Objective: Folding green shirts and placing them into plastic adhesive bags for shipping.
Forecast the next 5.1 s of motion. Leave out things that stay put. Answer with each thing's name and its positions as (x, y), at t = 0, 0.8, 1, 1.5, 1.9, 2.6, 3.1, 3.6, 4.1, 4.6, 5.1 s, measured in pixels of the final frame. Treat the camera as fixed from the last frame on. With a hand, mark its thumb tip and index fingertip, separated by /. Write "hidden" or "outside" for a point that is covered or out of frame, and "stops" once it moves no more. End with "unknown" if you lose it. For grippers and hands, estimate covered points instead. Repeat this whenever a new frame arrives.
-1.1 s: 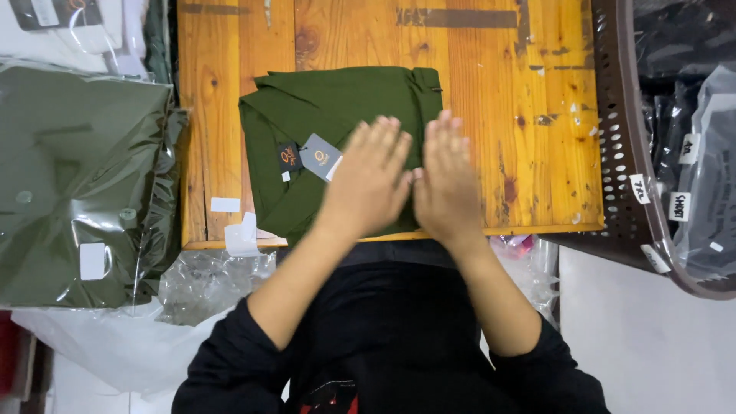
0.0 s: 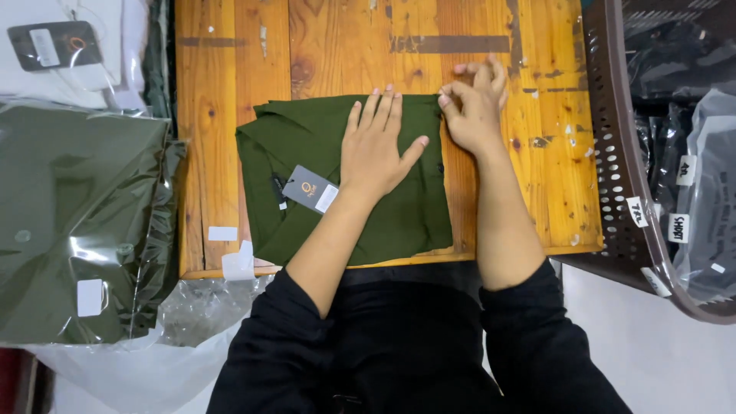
left hand: (424, 137)/(398, 94) (436, 152)/(424, 105) (434, 148)/(423, 103) (390, 113)/(377, 78) (408, 113)/(371, 86) outside outside outside outside outside outside
right hand: (444, 94)/(444, 100) (435, 249)/(442, 226) (448, 238)/(449, 238) (402, 124)/(415, 88) (394, 125)/(408, 85) (418, 24)/(428, 7) outside outside outside outside (479, 13)/(466, 18)

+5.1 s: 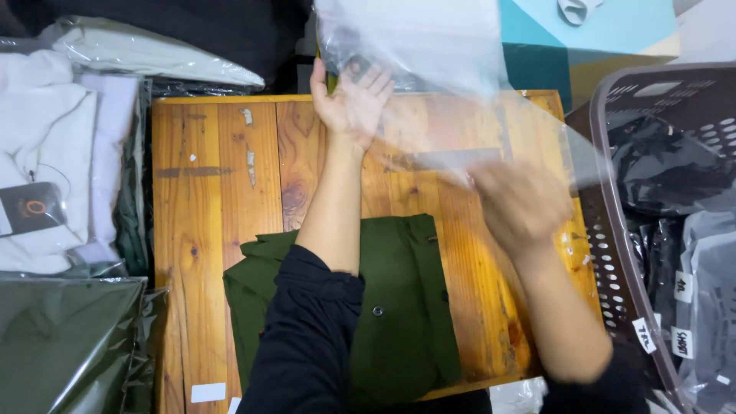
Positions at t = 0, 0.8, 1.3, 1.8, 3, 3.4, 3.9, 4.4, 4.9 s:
folded green shirt with tag: (344, 310) (344, 310) (344, 310) (344, 310) (346, 296) (437, 302) (479, 294) (486, 305) (467, 343)
clear plastic adhesive bag: (477, 98) (489, 273) (402, 308) (340, 343) (296, 374) (325, 340) (306, 231) (300, 221) (299, 230)
left hand: (318, 65)/(352, 70) (413, 98)/(387, 96) (300, 199)/(299, 197) (225, 259)/(224, 256) (321, 384)/(275, 329) (355, 356)/(335, 283) (399, 292)/(401, 239) (359, 308)/(364, 294) (351, 306)/(349, 298)
right hand: (485, 173)/(470, 171) (474, 385)/(473, 374) outside outside (368, 224)/(375, 216) (516, 276)/(518, 281) (522, 248)/(538, 236) (493, 263)/(509, 268) (428, 313)/(435, 303)

